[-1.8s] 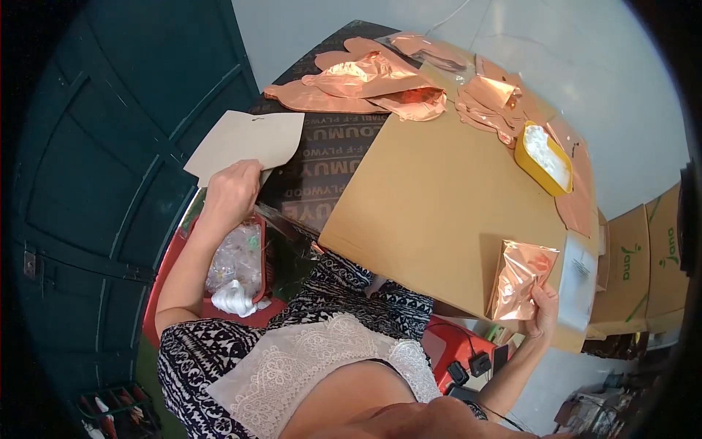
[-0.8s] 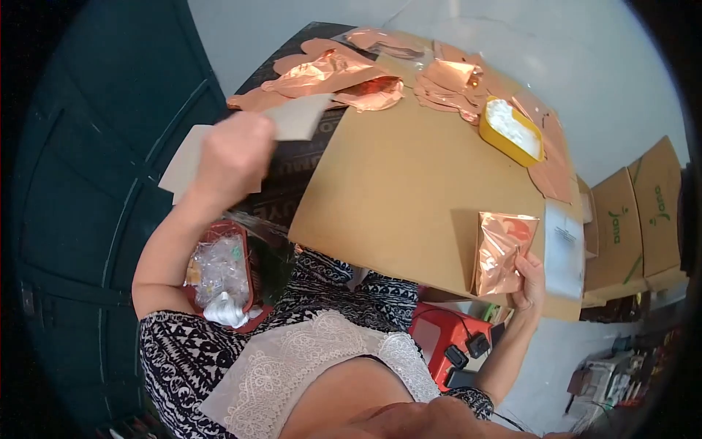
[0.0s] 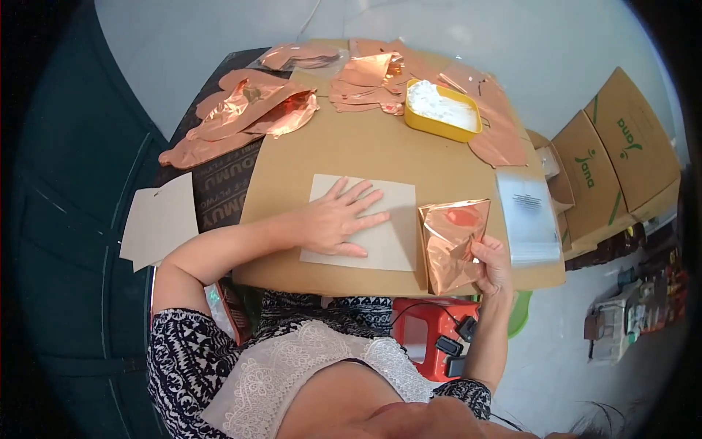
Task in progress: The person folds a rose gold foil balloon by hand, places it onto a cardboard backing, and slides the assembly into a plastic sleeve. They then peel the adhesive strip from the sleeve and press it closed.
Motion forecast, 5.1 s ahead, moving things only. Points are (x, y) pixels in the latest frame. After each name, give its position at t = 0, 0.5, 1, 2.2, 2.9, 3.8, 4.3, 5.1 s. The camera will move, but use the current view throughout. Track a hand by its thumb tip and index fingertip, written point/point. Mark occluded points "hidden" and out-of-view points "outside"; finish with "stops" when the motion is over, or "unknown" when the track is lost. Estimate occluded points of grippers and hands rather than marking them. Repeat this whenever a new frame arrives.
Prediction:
folded rose gold foil balloon: (453, 244) (451, 253) (450, 256) (454, 254) (368, 223) (363, 229) (360, 227) (348, 230)
left hand: (365, 254)/(385, 213) (372, 199)/(376, 179) (446, 106)/(445, 104) (364, 212)/(356, 211) (326, 207)/(319, 175) (362, 258)/(354, 190) (355, 249)/(350, 196) (344, 218)/(338, 171)
right hand: (475, 243)/(469, 241) (477, 253)/(468, 248) (475, 257)/(470, 256) (478, 249)/(473, 248) (381, 205)/(380, 207) (384, 212)/(394, 186) (362, 251)/(379, 204) (362, 255)/(373, 209)

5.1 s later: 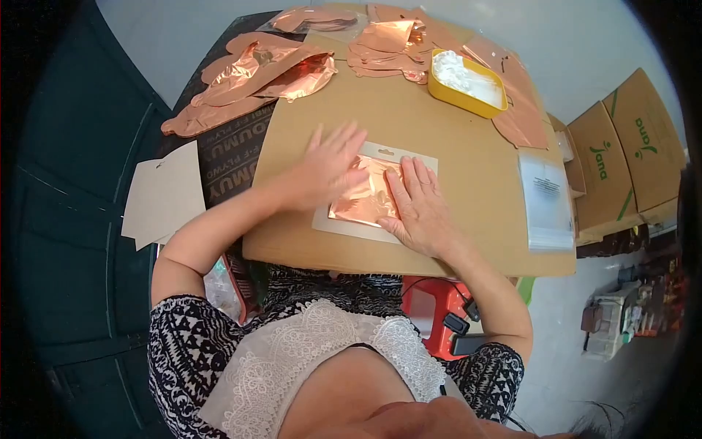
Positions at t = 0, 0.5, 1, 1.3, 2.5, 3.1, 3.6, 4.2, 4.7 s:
folded rose gold foil balloon: (369, 193) (375, 193) (385, 193) (394, 215) (494, 249) (598, 293) (593, 291) (582, 262) (478, 244)
cardboard backing card: (374, 194) (374, 194) (374, 194) (389, 214) (493, 245) (597, 290) (591, 287) (580, 256) (474, 241)
clear plastic sleeve with printed warning: (547, 202) (547, 202) (547, 202) (547, 202) (547, 202) (544, 206) (543, 207) (433, 170) (361, 181)
left hand: (366, 181)/(360, 132) (368, 221)/(372, 151) (368, 220)/(372, 150) (375, 242)/(380, 173) (449, 187)/(438, 150) (532, 213)/(535, 199) (536, 203)/(536, 186) (401, 191)/(412, 175) (364, 217)/(352, 197)
right hand: (382, 219)/(395, 172) (380, 221)/(396, 171) (449, 255)/(436, 252) (390, 289)/(377, 291) (494, 277)/(483, 254) (589, 322)/(588, 307) (582, 318)/(582, 304) (574, 295)/(575, 272) (500, 266)/(492, 246)

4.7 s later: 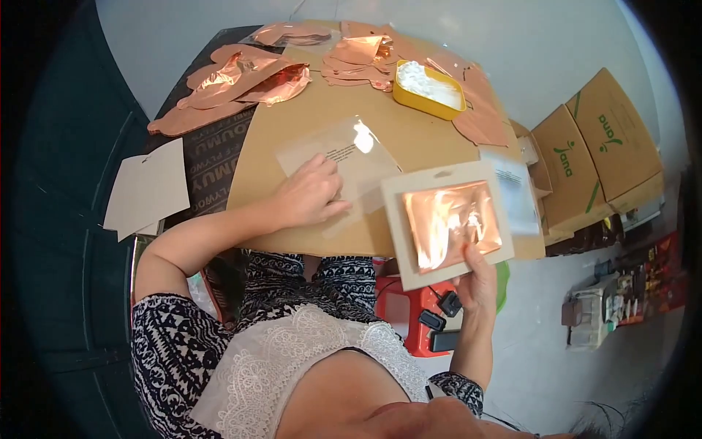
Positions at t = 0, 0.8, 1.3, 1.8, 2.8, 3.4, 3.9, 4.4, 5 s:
folded rose gold foil balloon: (452, 225) (441, 237) (393, 249) (385, 246) (358, 244) (344, 251) (314, 291) (308, 295) (322, 253)
cardboard backing card: (448, 223) (439, 233) (392, 246) (383, 241) (356, 238) (343, 245) (316, 285) (310, 286) (321, 247)
clear plastic sleeve with printed warning: (341, 171) (342, 170) (342, 177) (341, 182) (346, 201) (336, 203) (313, 255) (303, 266) (311, 250)
left hand: (343, 209)/(331, 191) (348, 199)/(341, 196) (353, 210)/(347, 208) (352, 227)/(349, 220) (321, 206)/(328, 182) (317, 247)/(320, 222) (291, 278)/(294, 273) (281, 292)/(292, 281) (291, 267)/(302, 264)
right hand: (476, 242)/(465, 227) (460, 253)/(455, 239) (417, 257)/(409, 255) (404, 254)/(394, 251) (377, 263)/(362, 262) (362, 271)/(346, 265) (384, 264)/(366, 249) (345, 293)/(339, 285) (362, 258)/(354, 268)

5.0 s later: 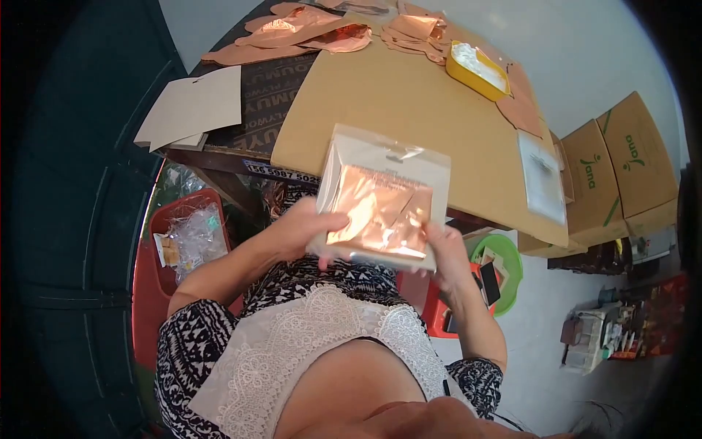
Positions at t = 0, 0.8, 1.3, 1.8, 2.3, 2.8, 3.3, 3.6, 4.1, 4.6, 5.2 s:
folded rose gold foil balloon: (382, 212) (393, 175) (388, 175) (388, 176) (389, 177) (437, 195) (432, 204) (434, 210) (420, 210) (419, 209) (425, 206)
cardboard backing card: (382, 204) (392, 169) (387, 169) (386, 169) (387, 171) (429, 189) (425, 193) (428, 196) (415, 199) (414, 195) (420, 192)
clear plastic sleeve with printed warning: (383, 199) (391, 166) (386, 166) (386, 167) (387, 169) (429, 189) (426, 193) (428, 196) (414, 198) (413, 192) (419, 190)
left hand: (348, 221)/(356, 222) (375, 219)/(379, 189) (394, 227)/(407, 196) (393, 220)/(406, 190) (395, 231)/(408, 190) (391, 173)/(396, 149) (411, 116)/(409, 128) (420, 103)/(414, 116) (399, 102)/(383, 110) (388, 118)/(366, 119) (383, 133)/(365, 133)
right hand: (424, 223)/(410, 236) (412, 224)/(391, 224) (401, 223)/(385, 231) (400, 222)/(383, 235) (397, 224)/(383, 237) (470, 220)/(454, 227) (440, 234)/(430, 232) (439, 237)/(431, 245) (427, 241)/(420, 247) (427, 240)/(420, 248) (434, 238)/(424, 240)

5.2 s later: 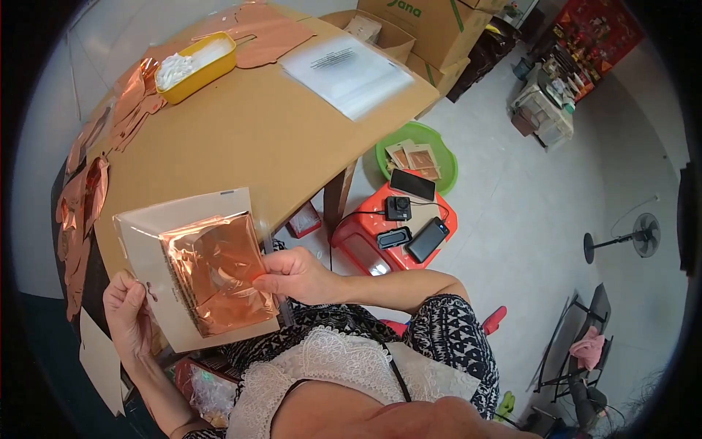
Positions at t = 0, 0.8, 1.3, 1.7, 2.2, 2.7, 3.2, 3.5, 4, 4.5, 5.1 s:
folded rose gold foil balloon: (219, 273) (219, 265) (223, 240) (219, 236) (204, 231) (196, 229) (194, 227) (191, 226) (179, 236) (172, 237) (164, 227)
cardboard backing card: (204, 271) (204, 264) (210, 239) (208, 236) (198, 228) (191, 224) (189, 221) (186, 220) (173, 232) (166, 234) (159, 224)
clear plastic sleeve with printed warning: (201, 271) (199, 263) (210, 232) (207, 230) (201, 226) (193, 224) (190, 223) (189, 222) (182, 231) (174, 235) (165, 227)
left hand: (137, 283)/(136, 292) (145, 318)/(152, 322) (144, 288)/(150, 294) (140, 284)/(146, 293) (120, 233)/(126, 237) (207, 278)/(203, 240) (202, 274)/(200, 235) (200, 272)/(195, 229) (193, 272)/(176, 241) (187, 269)/(165, 246) (184, 266)/(156, 240)
right hand: (255, 283)/(254, 288) (257, 274)/(251, 276) (255, 258)/(254, 267) (253, 253)/(245, 251) (246, 273)/(249, 287) (252, 298)/(232, 284) (249, 299)/(227, 282) (245, 300)/(225, 282) (241, 297)/(214, 285) (246, 283)/(218, 278) (214, 107)/(217, 103)

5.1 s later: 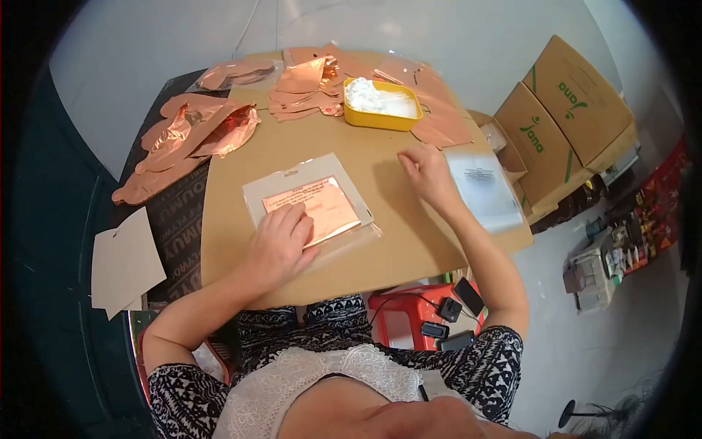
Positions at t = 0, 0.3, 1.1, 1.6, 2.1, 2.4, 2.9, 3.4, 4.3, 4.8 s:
folded rose gold foil balloon: (313, 213) (313, 213) (313, 213) (313, 213) (306, 220) (307, 222) (308, 236) (308, 266) (330, 244) (322, 242)
cardboard backing card: (308, 207) (308, 207) (308, 207) (308, 207) (304, 213) (304, 216) (302, 227) (293, 262) (323, 256) (317, 255)
clear plastic sleeve with printed warning: (310, 212) (310, 212) (310, 212) (310, 212) (307, 220) (307, 222) (305, 233) (298, 263) (323, 250) (314, 248)
thin translucent straw: hidden hidden (408, 67) (398, 224) (375, 237) (366, 226) (353, 219) (342, 213) hidden hidden
left hand: (310, 253)/(311, 220) (309, 255)/(308, 221) (309, 257)/(306, 218) (320, 217)/(323, 189) (331, 199)/(337, 170) (332, 204)/(337, 174) (336, 221)/(346, 186) (324, 227)/(325, 202) (299, 195)/(308, 195) (287, 199)/(294, 197)
right hand: (404, 160)/(405, 158) (406, 110)/(406, 111) (404, 84)/(404, 84) (421, 231)/(425, 226) (395, 252)/(400, 256) (387, 241)/(396, 251) (368, 233)/(381, 235) (375, 248)/(389, 261) (390, 230)/(387, 240) (376, 203)/(378, 197)

